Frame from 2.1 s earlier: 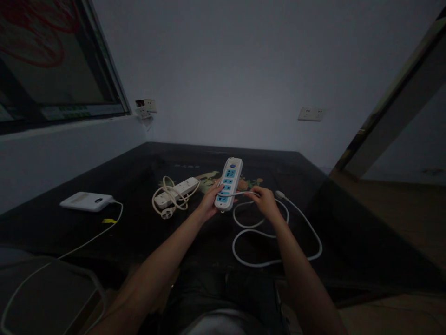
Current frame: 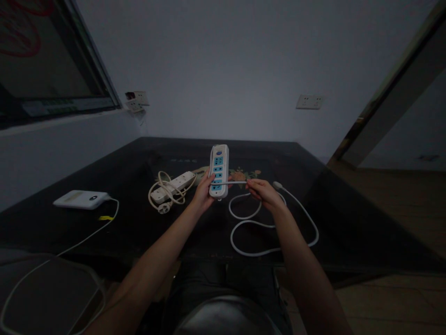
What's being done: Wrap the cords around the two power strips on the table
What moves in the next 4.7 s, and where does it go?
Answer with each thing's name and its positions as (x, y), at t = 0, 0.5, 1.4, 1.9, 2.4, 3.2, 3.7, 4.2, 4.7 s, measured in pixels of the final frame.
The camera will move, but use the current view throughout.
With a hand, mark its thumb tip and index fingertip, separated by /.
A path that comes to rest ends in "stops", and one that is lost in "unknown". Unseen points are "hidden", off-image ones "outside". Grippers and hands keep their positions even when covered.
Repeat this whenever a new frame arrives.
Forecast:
white power strip with blue sockets and cord: (219, 171) (237, 181) (245, 210) (243, 213) (242, 214) (244, 213) (249, 210) (250, 208) (255, 213)
left hand: (216, 174)/(215, 163) (227, 187)/(233, 179) (235, 211)/(244, 200) (237, 211)/(237, 197) (236, 211)/(237, 197) (237, 206)/(232, 210) (240, 213)/(239, 206) (240, 206)/(235, 206) (241, 209)/(238, 209)
right hand: (246, 181)/(247, 189) (238, 200)/(243, 204) (243, 190)/(241, 195) (240, 207)/(237, 199) (243, 210)/(238, 201) (242, 203)/(241, 201) (244, 207)/(242, 202) (245, 204)/(244, 201) (245, 204)/(246, 205)

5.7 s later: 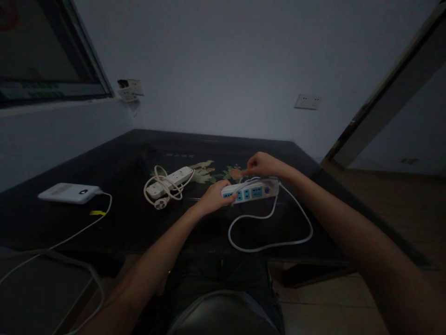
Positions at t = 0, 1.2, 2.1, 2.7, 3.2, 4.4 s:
white power strip with blue sockets and cord: (249, 192) (243, 192) (231, 170) (234, 166) (236, 166) (245, 202)
left hand: (236, 197)/(233, 193) (231, 195)/(229, 188) (223, 175)/(221, 176) (223, 175)/(225, 178) (226, 180)/(228, 180) (219, 203)/(233, 198)
right hand: (242, 173)/(250, 176) (255, 167)/(266, 172) (229, 187)/(233, 197) (233, 183)/(234, 191) (235, 185)/(236, 193) (235, 192)/(238, 192)

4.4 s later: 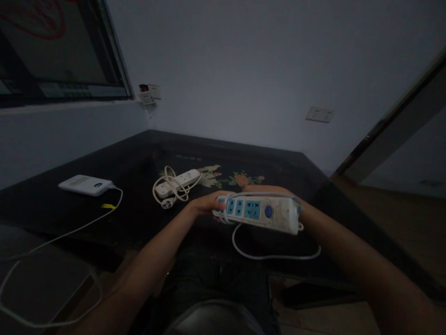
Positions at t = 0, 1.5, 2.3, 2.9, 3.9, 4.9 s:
white power strip with blue sockets and cord: (251, 210) (242, 177) (240, 172) (235, 168) (240, 167) (260, 210)
left hand: (226, 209)/(239, 205) (234, 189)/(231, 178) (232, 182)/(231, 180) (229, 178)/(227, 179) (227, 180)/(230, 182) (238, 218)/(247, 200)
right hand: (241, 200)/(244, 200) (242, 189)/(243, 198) (239, 193)/(240, 198) (244, 199)/(239, 199) (246, 198)/(246, 203) (257, 199)/(261, 200)

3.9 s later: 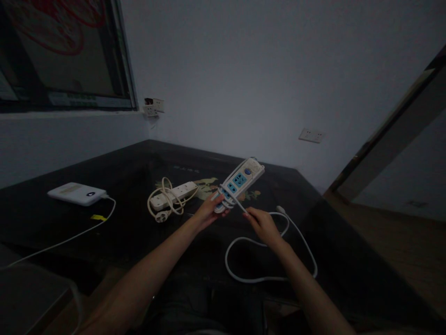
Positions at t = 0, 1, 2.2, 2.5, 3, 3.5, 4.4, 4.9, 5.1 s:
white power strip with blue sockets and cord: (238, 183) (256, 228) (249, 211) (246, 208) (244, 203) (246, 211) (250, 211) (250, 205) (246, 197)
left hand: (225, 196)/(227, 197) (234, 235)/(244, 217) (235, 222)/(237, 205) (234, 220)/(235, 202) (233, 217)/(234, 197) (238, 226)/(240, 207) (242, 228)/(243, 213) (241, 220)/(241, 206) (238, 211)/(237, 203)
right hand: (243, 215)/(242, 219) (253, 216)/(257, 217) (257, 221)/(247, 219) (262, 214)/(252, 211) (243, 211)/(236, 211) (244, 208)/(244, 217) (242, 210)/(241, 217) (249, 213)/(246, 218) (256, 216)/(256, 227)

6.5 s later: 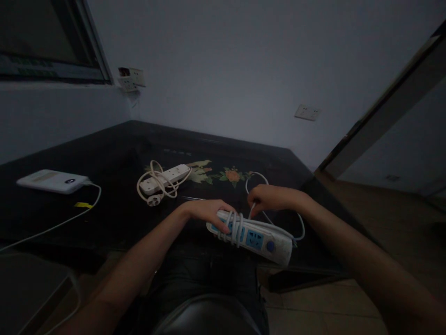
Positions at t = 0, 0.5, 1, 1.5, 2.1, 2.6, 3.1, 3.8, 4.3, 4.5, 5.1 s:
white power strip with blue sockets and cord: (249, 237) (249, 219) (243, 196) (237, 182) (232, 170) (234, 171) (244, 207) (247, 229) (252, 221) (252, 211) (245, 205)
left hand: (227, 235)/(238, 226) (235, 225)/(237, 217) (235, 205)/(232, 197) (232, 191)/(228, 186) (224, 178)/(226, 179) (221, 181)/(229, 181) (218, 210)/(235, 204) (226, 227)/(232, 222) (233, 230)/(238, 213) (233, 226)/(242, 204) (240, 223)/(239, 195)
right hand: (252, 216)/(255, 213) (244, 198)/(246, 192) (249, 188)/(250, 188) (249, 193)/(243, 185) (246, 198)/(246, 208) (246, 192)/(253, 204) (252, 200)/(257, 207) (251, 188)/(248, 189) (249, 188)/(251, 188) (245, 182)/(245, 187) (243, 182)/(241, 182)

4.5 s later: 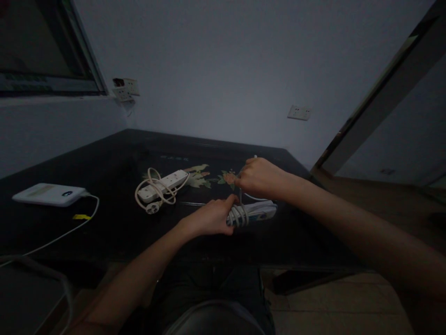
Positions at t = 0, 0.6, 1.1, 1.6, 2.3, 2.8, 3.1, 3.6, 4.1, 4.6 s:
white power strip with blue sockets and cord: (250, 213) (243, 207) (219, 173) (215, 181) (210, 187) (209, 191) (215, 202) (247, 262) (233, 219) (225, 195)
left hand: (232, 229)/(240, 206) (239, 225)/(237, 198) (216, 191)/(212, 171) (214, 193)/(206, 174) (205, 195)/(206, 179) (204, 197)/(205, 182) (198, 221)/(209, 192) (217, 290)/(244, 242) (220, 238)/(227, 208) (219, 214)/(217, 185)
right hand: (241, 185)/(242, 190) (239, 185)/(238, 185) (239, 192)/(246, 195) (249, 196)/(247, 202) (246, 195)/(242, 205) (249, 202)/(245, 206) (246, 205)/(242, 209) (246, 237)/(251, 233) (235, 203)/(234, 207) (229, 201)/(220, 190)

